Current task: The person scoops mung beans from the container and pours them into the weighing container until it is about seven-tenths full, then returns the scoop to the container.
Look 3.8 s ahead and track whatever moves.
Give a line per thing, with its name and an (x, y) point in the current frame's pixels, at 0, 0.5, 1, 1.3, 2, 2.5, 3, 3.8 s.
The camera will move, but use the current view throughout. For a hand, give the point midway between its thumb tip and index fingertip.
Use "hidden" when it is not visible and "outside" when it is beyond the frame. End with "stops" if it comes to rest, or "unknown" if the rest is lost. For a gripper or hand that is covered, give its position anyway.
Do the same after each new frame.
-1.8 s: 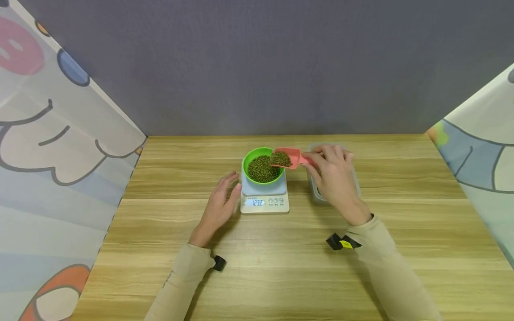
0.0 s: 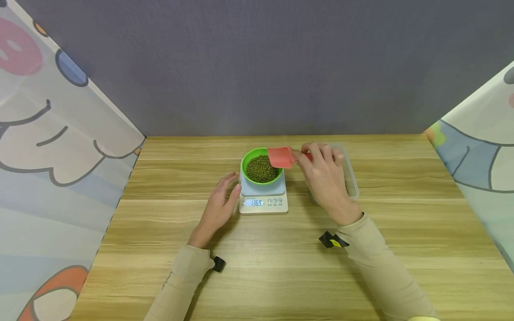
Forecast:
pink plastic scoop: (284, 158) (286, 158) (292, 158) (300, 159) (330, 164) (334, 170) (335, 174) (332, 175)
right hand: (295, 156) (298, 157) (305, 159) (315, 162) (347, 170) (352, 177) (353, 180) (347, 179)

